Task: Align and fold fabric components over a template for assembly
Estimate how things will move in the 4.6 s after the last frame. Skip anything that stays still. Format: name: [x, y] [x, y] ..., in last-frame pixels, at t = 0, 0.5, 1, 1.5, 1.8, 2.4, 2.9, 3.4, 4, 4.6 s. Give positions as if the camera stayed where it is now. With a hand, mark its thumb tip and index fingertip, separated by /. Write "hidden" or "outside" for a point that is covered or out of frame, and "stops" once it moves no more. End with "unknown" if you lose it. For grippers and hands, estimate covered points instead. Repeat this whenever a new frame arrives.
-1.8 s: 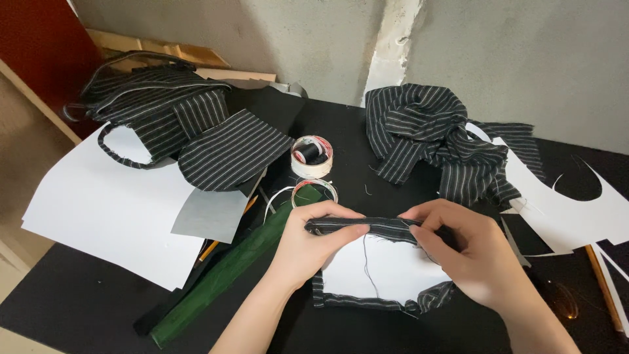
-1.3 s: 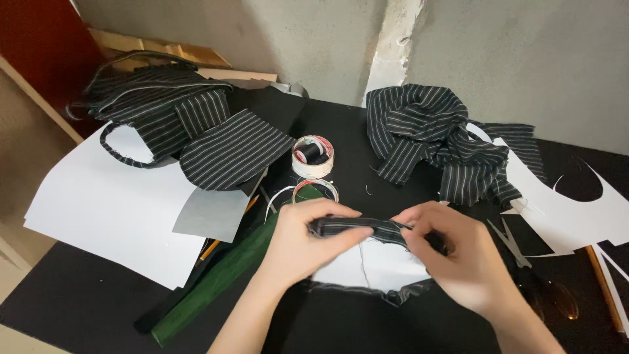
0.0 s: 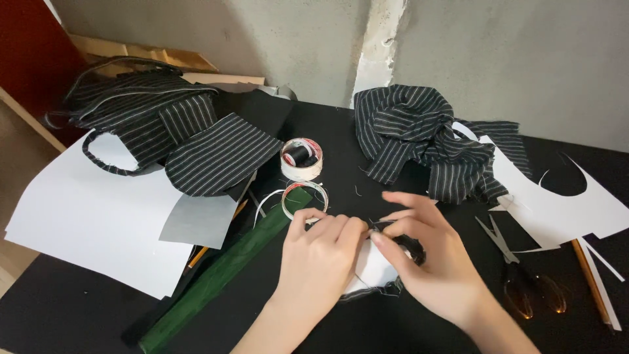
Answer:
pinstriped fabric panel with white template: [374, 265] [379, 262] [382, 268] [383, 281] [381, 281] [387, 285] [375, 267] [391, 285] [385, 288] [386, 294]
left hand: [354, 227]/[357, 240] [356, 231]/[360, 240] [368, 229]/[361, 242] [376, 242]/[368, 243] [371, 239]/[362, 243] [377, 245]/[371, 246] [364, 231]/[358, 231] [382, 252]/[374, 252] [381, 248]/[373, 247] [382, 251]/[375, 254]
right hand: [377, 243]/[380, 244] [385, 235]/[390, 224] [385, 242]/[387, 230] [413, 184]/[395, 196] [518, 149]/[532, 180] [521, 294]/[524, 317] outside [428, 224]/[410, 252] [394, 221]/[381, 231] [449, 174]/[437, 170]

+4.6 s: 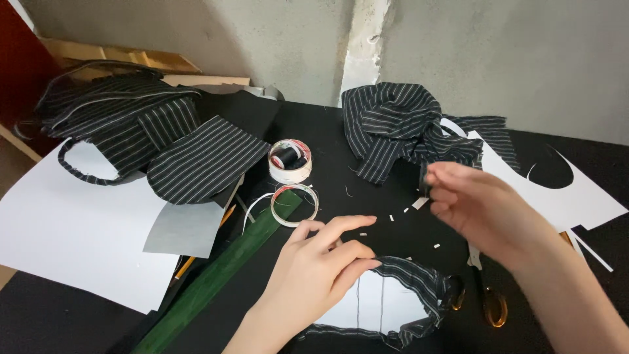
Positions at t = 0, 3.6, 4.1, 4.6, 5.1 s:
pinstriped fabric panel with white template: [380, 301] [353, 338] [350, 327] [358, 286] [360, 273]
left hand: [375, 257]/[368, 260] [355, 307]/[353, 309] [347, 301]/[342, 306] [328, 259]/[352, 224] [354, 245]/[359, 234]

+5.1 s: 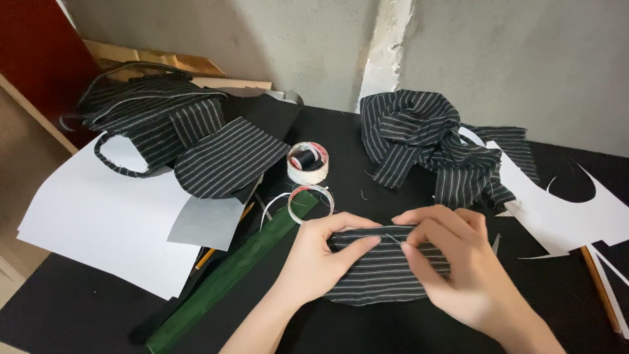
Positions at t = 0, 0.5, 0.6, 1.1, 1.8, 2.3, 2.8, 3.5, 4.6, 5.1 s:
pinstriped fabric panel with white template: [381, 267] [382, 271] [379, 267] [378, 260] [386, 259] [384, 266] [392, 256] [400, 244] [415, 280] [414, 296]
sewing needle with black thread: [395, 239] [394, 238] [393, 238] [388, 235] [390, 235] [389, 237] [384, 229] [390, 231] hidden hidden
left hand: [377, 240]/[381, 230] [381, 244]/[379, 235] [380, 240]/[379, 235] [376, 239]/[374, 243] [379, 240]/[376, 246] [384, 248]/[381, 255] [378, 237]/[374, 242] [380, 245]/[386, 257] [379, 237]/[376, 231] [375, 251]/[372, 244]
right hand: [410, 250]/[412, 258] [405, 248]/[410, 259] [404, 249]/[409, 262] [401, 246]/[404, 258] [402, 238]/[398, 249] [400, 238]/[397, 245] [400, 240]/[405, 251] [415, 226]/[424, 236] unknown

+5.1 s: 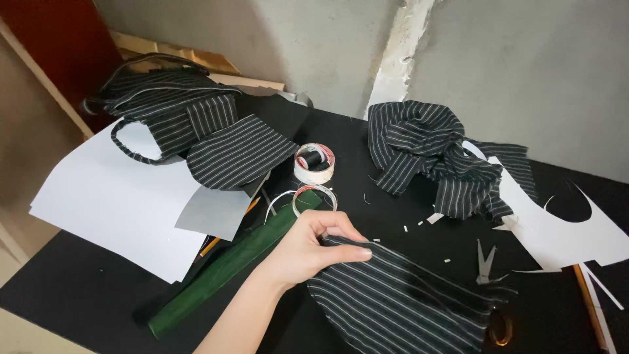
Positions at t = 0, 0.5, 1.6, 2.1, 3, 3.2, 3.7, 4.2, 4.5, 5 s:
pinstriped fabric panel with white template: [403, 300] [407, 313] [373, 304] [366, 306] [366, 301] [367, 300] [359, 295] [360, 295] [359, 295] [372, 298]
sewing needle with black thread: hidden hidden [385, 269] [394, 258] [410, 240] [397, 256] [380, 256] [383, 257] [383, 257] [389, 257]
left hand: [368, 255]/[366, 247] [374, 276]/[373, 259] [362, 259]/[366, 261] [365, 262]/[359, 263] [372, 261]/[371, 248] [371, 261]/[370, 253] [371, 258]/[370, 248] [371, 258]/[369, 250] [373, 257]/[372, 254] [371, 253]/[375, 262]

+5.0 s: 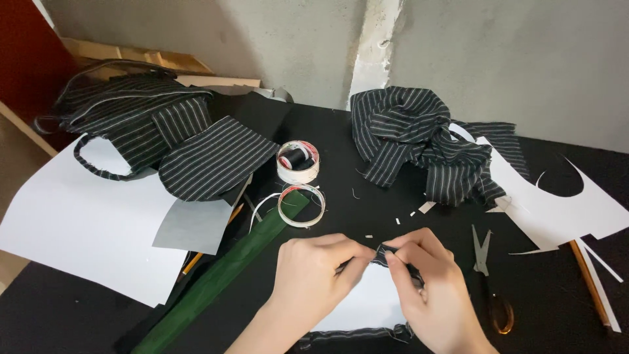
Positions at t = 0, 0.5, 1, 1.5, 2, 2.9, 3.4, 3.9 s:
pinstriped fabric panel with white template: [369, 298] [371, 293] [377, 298] [382, 309] [378, 310] [389, 274] [388, 271] [381, 272]
sewing needle with black thread: [382, 252] [383, 246] [383, 236] [391, 247] [407, 228] hidden hidden hidden
left hand: [363, 251]/[368, 260] [367, 252]/[372, 255] [373, 254]/[380, 259] [381, 264]/[387, 264] [379, 263]/[384, 264] [367, 251]/[370, 250] [370, 251]/[369, 248] [368, 243]/[363, 241]
right hand: [394, 258]/[397, 277] [390, 260]/[390, 270] [394, 256]/[399, 270] [391, 250]/[385, 266] [408, 232]/[396, 242] unknown

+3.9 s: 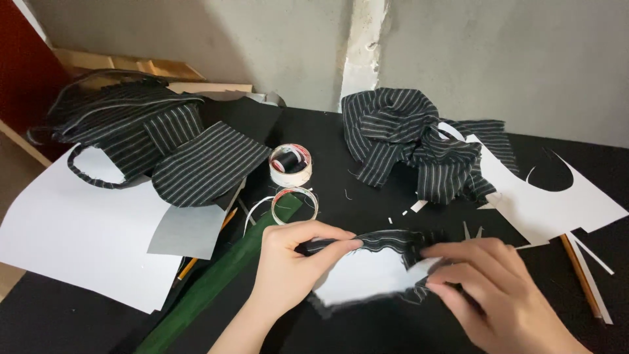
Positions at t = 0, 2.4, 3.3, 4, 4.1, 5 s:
pinstriped fabric panel with white template: [371, 271] [337, 332] [355, 294] [369, 273] [367, 271] [369, 261]
sewing needle with black thread: hidden hidden hidden [414, 213] [409, 215] [369, 234]
left hand: [358, 244]/[352, 242] [339, 323]/[338, 302] [319, 211]/[353, 223] [356, 250]/[365, 235] [355, 247]/[364, 234] [355, 237]/[353, 233]
right hand: [434, 289]/[433, 280] [478, 330]/[465, 323] [395, 270]/[401, 277] [429, 225]/[413, 225] [424, 236]/[403, 230] [384, 246]/[379, 246]

